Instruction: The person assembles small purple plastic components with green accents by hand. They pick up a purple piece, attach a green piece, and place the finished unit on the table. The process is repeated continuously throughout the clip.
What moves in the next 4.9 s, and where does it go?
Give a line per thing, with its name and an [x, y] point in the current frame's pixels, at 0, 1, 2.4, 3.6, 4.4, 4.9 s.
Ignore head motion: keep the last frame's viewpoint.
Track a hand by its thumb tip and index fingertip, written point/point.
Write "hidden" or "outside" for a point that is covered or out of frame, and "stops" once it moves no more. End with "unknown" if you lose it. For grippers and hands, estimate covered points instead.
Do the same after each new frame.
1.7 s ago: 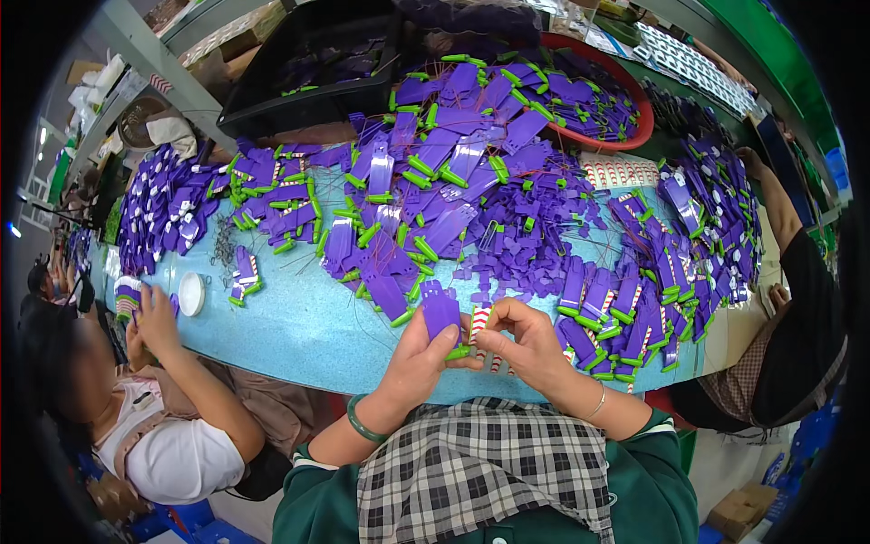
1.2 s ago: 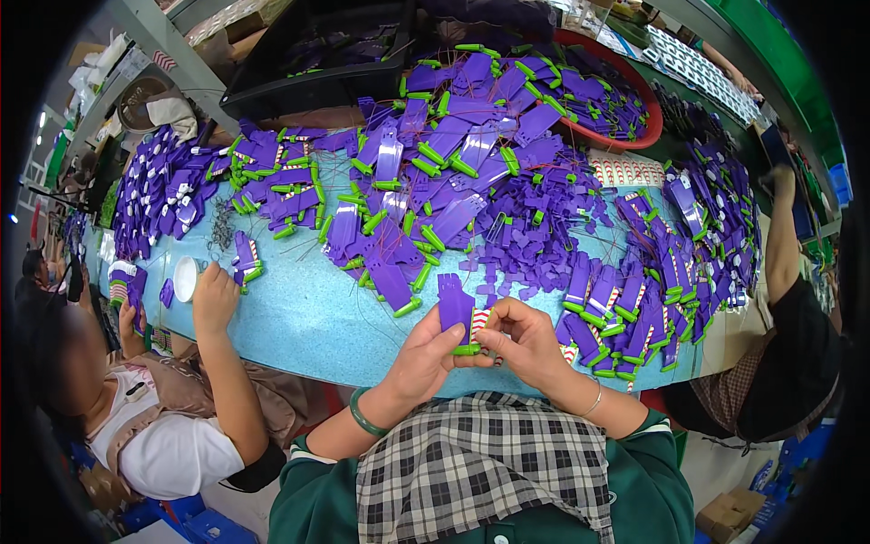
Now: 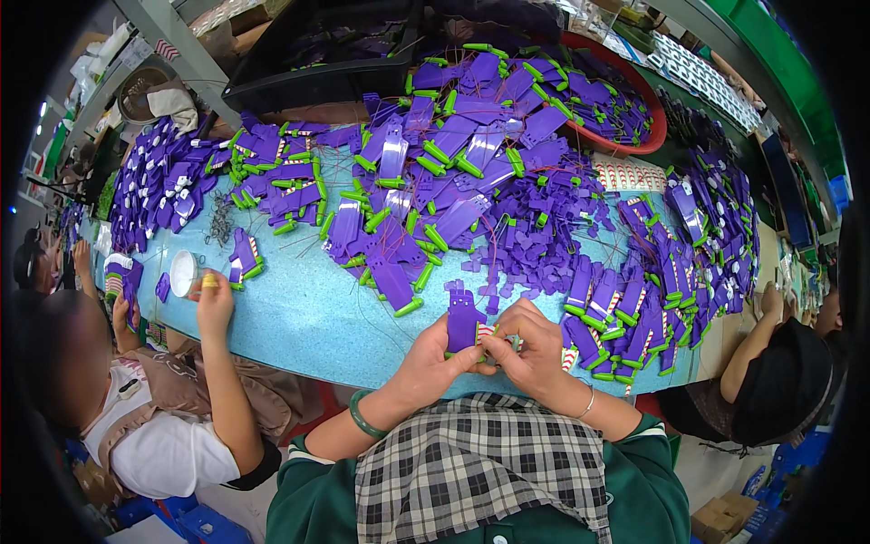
purple plastic body with green base: [462, 322] [487, 349] [481, 339] [489, 346] [511, 322] [562, 305]
red and white striped sticker: [484, 333] [503, 355] [501, 340] [508, 334] [526, 317] [577, 302]
left hand: [480, 346]/[486, 327] [483, 344]/[489, 340] [476, 350]/[473, 341] [484, 355]/[481, 341] [502, 344]/[499, 337] [482, 228]/[484, 221]
right hand: [481, 337]/[496, 338] [501, 323]/[472, 316] [497, 357]/[494, 335] [497, 340]/[493, 354] [510, 332]/[501, 325] [563, 324]/[564, 280]

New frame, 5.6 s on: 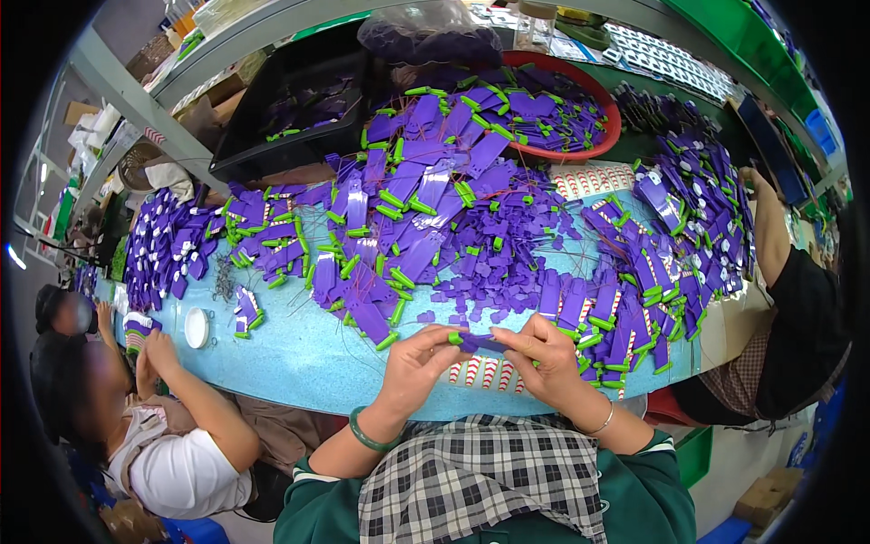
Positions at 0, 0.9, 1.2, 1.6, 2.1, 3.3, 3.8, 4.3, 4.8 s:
purple plastic body with green base: [484, 341] [460, 359] [441, 353] [451, 362] [421, 348] [420, 342] [460, 364] [479, 382] hidden
red and white striped sticker: hidden [465, 350] [447, 351] [460, 356] [431, 342] hidden hidden hidden hidden
small green plastic piece: [454, 337] [432, 354] [411, 348] [437, 352] [445, 349] hidden hidden hidden hidden
left hand: [456, 345]/[464, 331] [437, 344]/[447, 343] [439, 358]/[444, 351] [426, 354]/[430, 348] [438, 351]/[446, 342] [423, 342]/[433, 339] [471, 369]/[465, 364] [485, 371]/[480, 366] [376, 325]/[338, 289]
right hand: [507, 358]/[492, 330] [475, 371]/[467, 340] [455, 367]/[457, 331] [468, 371]/[472, 355] [441, 373]/[453, 355] [475, 340]/[473, 333] [471, 357]/[484, 350] [481, 355]/[492, 349] [490, 360]/[494, 339]

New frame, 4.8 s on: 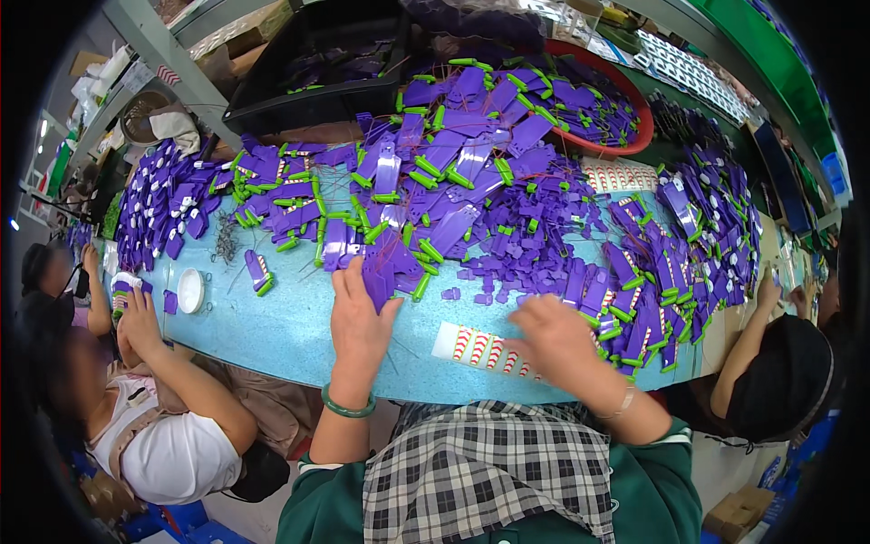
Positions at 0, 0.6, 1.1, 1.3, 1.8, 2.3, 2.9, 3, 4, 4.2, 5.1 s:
purple plastic body with green base: [377, 283] [299, 340] [430, 321] [443, 329] [457, 313] [459, 316] [466, 331] [467, 331] [482, 354] [494, 366] [537, 290]
red and white striped sticker: [462, 344] [462, 344] [477, 349] [475, 336] [481, 320] [480, 324] [488, 331] [488, 332] [505, 356] [509, 362] [554, 286]
left hand: [393, 300]/[357, 258] [314, 321]/[310, 310] [445, 335]/[449, 326] [464, 341]/[462, 341] [460, 326]/[469, 296] [464, 340]/[470, 294] [476, 343]/[488, 327] [471, 338]/[488, 329] [469, 357]/[476, 365] [477, 374]/[481, 377] [481, 260]/[478, 253]
right hand: [511, 345]/[517, 323] [478, 343]/[472, 338] [482, 335]/[484, 331] [484, 329]/[482, 308] [477, 334]/[484, 330] [477, 338]/[486, 334] [477, 344]/[490, 320] [473, 345]/[486, 314] [487, 324]/[493, 338] [482, 331]/[497, 350] [536, 306]/[532, 291]

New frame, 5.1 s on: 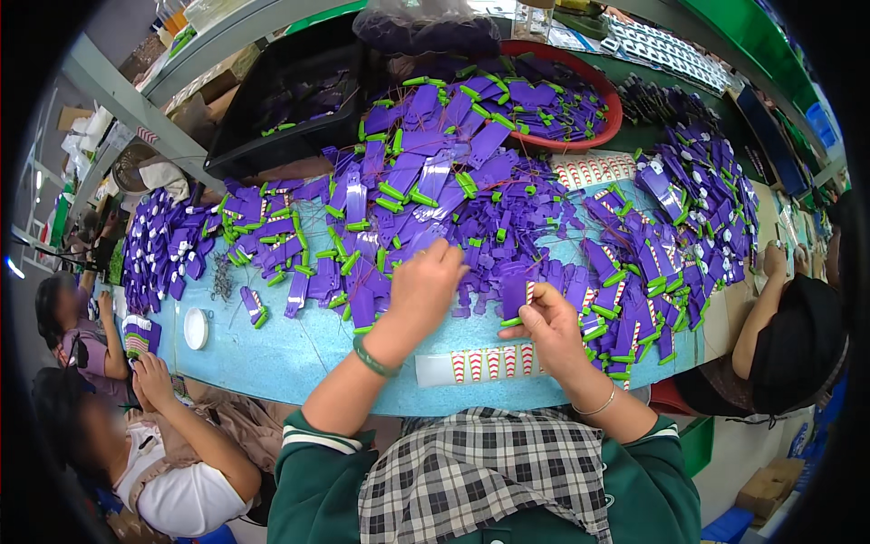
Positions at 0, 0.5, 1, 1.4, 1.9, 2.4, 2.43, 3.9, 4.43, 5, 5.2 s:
purple plastic body with green base: [515, 298] [497, 315] [506, 316] [507, 317] [486, 320] [488, 349] [490, 355] [438, 334] [474, 353] [520, 354] [601, 260]
red and white striped sticker: [530, 292] [514, 311] [522, 311] [522, 312] [502, 321] [500, 342] [500, 348] hidden hidden hidden hidden
small green plastic piece: hidden hidden hidden hidden [451, 302] [455, 342] [459, 349] hidden hidden hidden hidden
small purple cap: hidden hidden hidden hidden hidden hidden hidden [472, 329] [481, 344] hidden hidden
left hand: [458, 275]/[454, 268] [438, 267]/[439, 261] [449, 275]/[447, 270] [453, 281]/[450, 268] [460, 325]/[456, 298] [456, 354]/[461, 338] [458, 358]/[463, 342] [436, 336]/[445, 331] [482, 359]/[474, 356] [496, 340]/[485, 324] [438, 273]/[424, 250]
right hand: [515, 314]/[510, 300] [510, 329]/[503, 310] [517, 329]/[509, 310] [518, 329]/[509, 309] [504, 335]/[497, 307] [511, 359]/[491, 340] [513, 361]/[493, 345] [479, 323]/[479, 319] [477, 347]/[486, 339] [528, 322]/[537, 315] [589, 276]/[595, 259]

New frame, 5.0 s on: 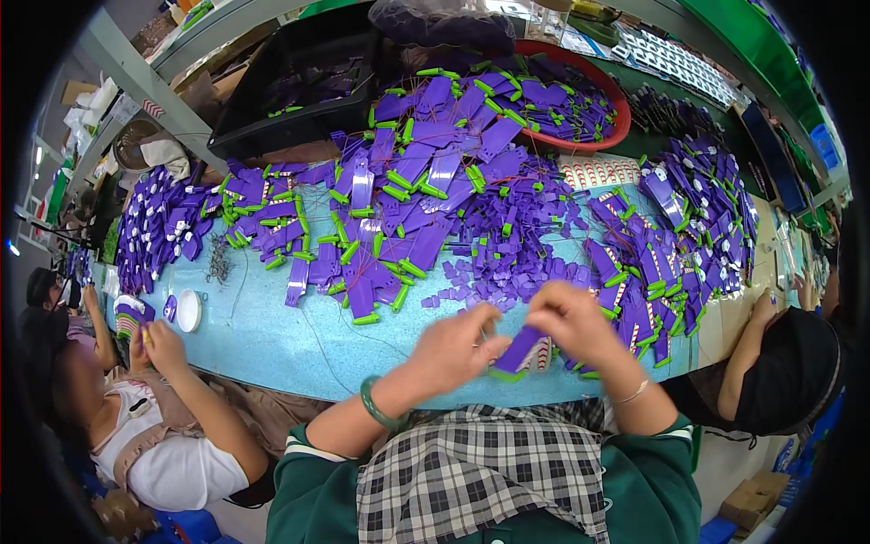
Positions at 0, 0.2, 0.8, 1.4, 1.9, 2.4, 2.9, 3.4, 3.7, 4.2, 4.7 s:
purple plastic body with green base: [519, 350] [604, 260] [595, 272] hidden hidden hidden hidden hidden hidden hidden hidden
purple plastic body with green base: hidden hidden [413, 323] [442, 344] [441, 321] [441, 321] [442, 325] [450, 336] [461, 348] [439, 332] [466, 367]
red and white striped sticker: [476, 359] [476, 359] [476, 359] [470, 350] [470, 320] [464, 329] [465, 331] [469, 338] [458, 347] hidden hidden
left hand: [497, 334]/[486, 317] [440, 264]/[428, 240] [418, 329]/[424, 317] [459, 356]/[460, 350] [447, 334]/[455, 315] [446, 338]/[455, 303] [455, 353]/[459, 311] [461, 353]/[471, 336] [455, 334]/[481, 355] [450, 345]/[448, 337] [451, 368]/[457, 374]
right hand: [530, 317]/[539, 311] [592, 275]/[599, 258] [480, 348]/[473, 339] [489, 343]/[489, 330] [466, 338]/[473, 333] [463, 344]/[474, 338] [464, 346]/[475, 340] [462, 348]/[477, 335] [449, 362]/[451, 327] [480, 320]/[460, 312] [458, 333]/[470, 349]

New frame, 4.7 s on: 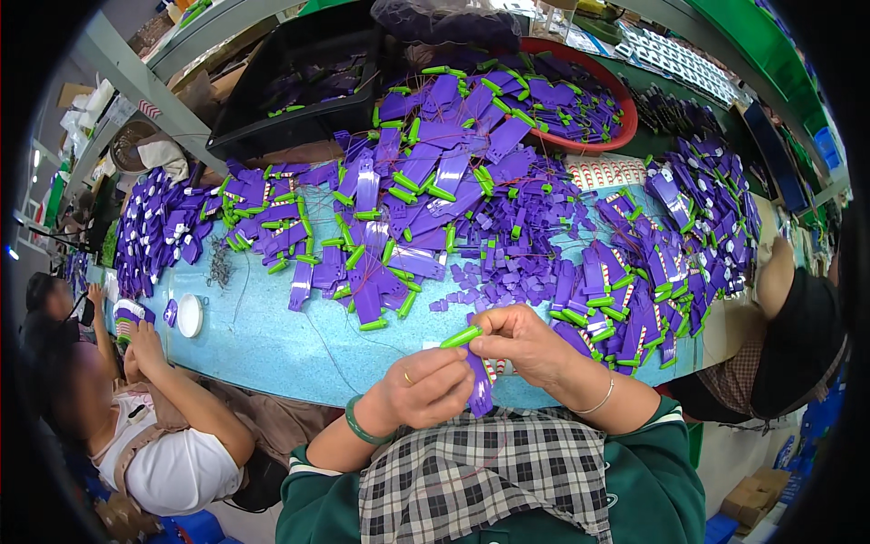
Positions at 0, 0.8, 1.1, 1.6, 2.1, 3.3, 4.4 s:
purple plastic body with green base: [476, 373] [505, 314] [523, 296] [488, 313] [490, 349] [342, 337] [480, 356]
red and white striped sticker: hidden hidden [538, 292] [509, 307] [503, 343] hidden hidden
small green plastic piece: hidden hidden hidden [449, 315] [456, 342] hidden hidden
small purple cap: hidden hidden hidden hidden hidden [479, 301] [489, 347]
left hand: [460, 374]/[468, 381] [497, 326]/[494, 314] [448, 256]/[450, 247] [459, 324]/[453, 307] [458, 355]/[460, 340] [368, 336]/[361, 333] [486, 363]/[479, 362]
right hand: [468, 339]/[480, 355] [514, 327]/[513, 317] [532, 315]/[526, 290] [506, 329]/[498, 297] [518, 360]/[495, 340] [491, 319]/[490, 315] [485, 352]/[495, 347]

